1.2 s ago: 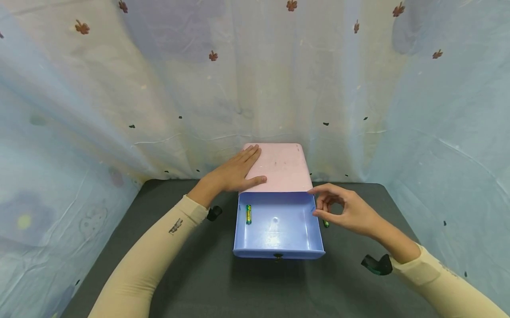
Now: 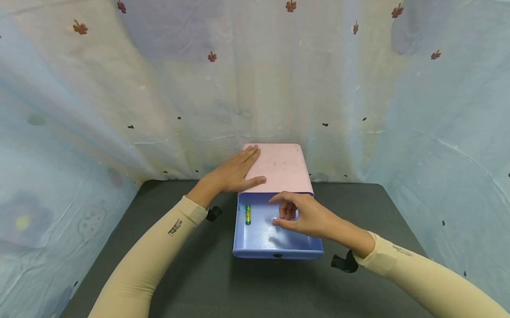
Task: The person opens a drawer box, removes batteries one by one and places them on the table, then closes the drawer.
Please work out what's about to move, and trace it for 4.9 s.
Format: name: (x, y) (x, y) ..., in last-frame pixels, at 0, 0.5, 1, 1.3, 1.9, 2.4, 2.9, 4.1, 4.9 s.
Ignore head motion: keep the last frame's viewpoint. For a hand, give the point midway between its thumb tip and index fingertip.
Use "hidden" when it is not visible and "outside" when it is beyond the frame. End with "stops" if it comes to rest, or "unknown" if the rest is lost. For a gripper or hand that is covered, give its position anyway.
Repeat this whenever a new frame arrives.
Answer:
right hand: (269, 216) (261, 216) (258, 219) (256, 218) (250, 218) (248, 217) (246, 217) (244, 219) (251, 220)

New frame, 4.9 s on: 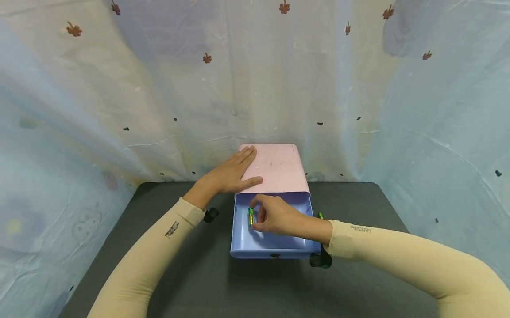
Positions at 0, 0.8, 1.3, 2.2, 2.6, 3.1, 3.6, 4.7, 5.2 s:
green and yellow battery: (251, 217) (270, 206) (289, 201) (315, 194) (323, 195) (328, 198) (330, 206) (328, 218) (327, 219)
right hand: (248, 220) (268, 209) (287, 205) (313, 197) (321, 197) (326, 201) (328, 207) (326, 218) (324, 220)

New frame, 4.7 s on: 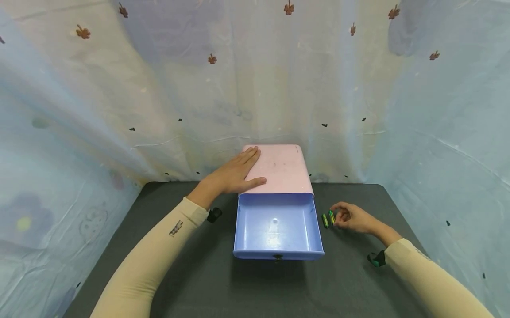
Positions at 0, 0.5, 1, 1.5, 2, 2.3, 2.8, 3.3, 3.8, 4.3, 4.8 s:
right hand: (330, 218) (328, 221) (328, 222) (328, 221) (332, 214) (332, 212) (330, 209) (331, 213) (327, 224) (316, 241) (308, 253)

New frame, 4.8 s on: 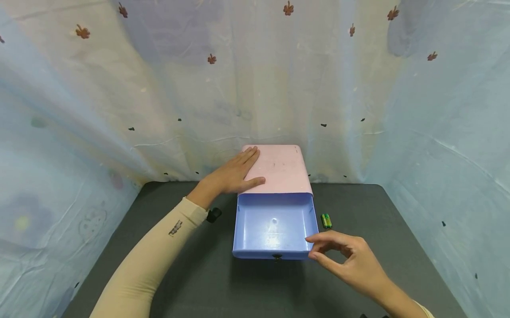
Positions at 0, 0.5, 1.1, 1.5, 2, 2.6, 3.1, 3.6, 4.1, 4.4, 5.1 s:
blue plastic drawer: (277, 227) (277, 227) (277, 227) (277, 227) (277, 227) (276, 227) (277, 227) (278, 226) (278, 224) (279, 222) (279, 216)
right hand: (307, 252) (295, 269) (286, 274) (283, 273) (280, 275) (276, 273) (274, 272) (276, 273) (277, 265) (278, 259) (278, 245)

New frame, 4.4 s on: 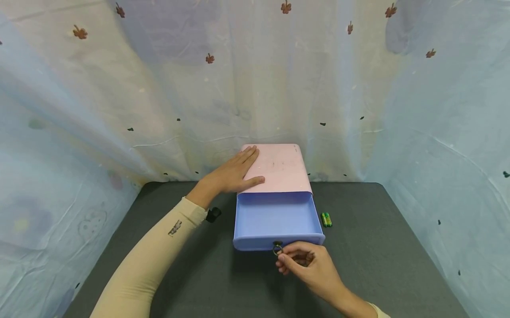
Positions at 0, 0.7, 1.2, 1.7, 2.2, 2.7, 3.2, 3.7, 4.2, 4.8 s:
blue plastic drawer: (278, 221) (278, 215) (277, 211) (276, 207) (276, 205) (275, 202) (275, 200) stops
right hand: (277, 259) (277, 244) (275, 234) (274, 227) (272, 221) (272, 214) (271, 209) stops

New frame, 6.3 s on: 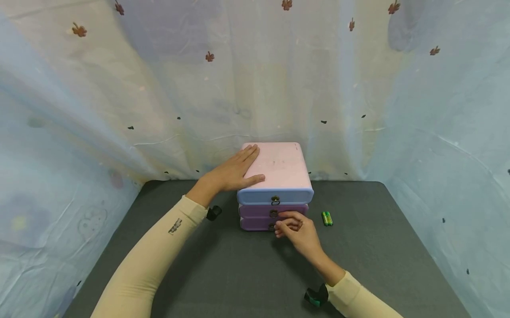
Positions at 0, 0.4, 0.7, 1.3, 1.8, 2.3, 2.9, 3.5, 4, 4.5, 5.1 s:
right hand: (275, 221) (273, 221) (272, 221) (271, 219) (271, 220) (271, 221) (270, 222) (270, 225) (271, 228) (271, 232) (272, 240)

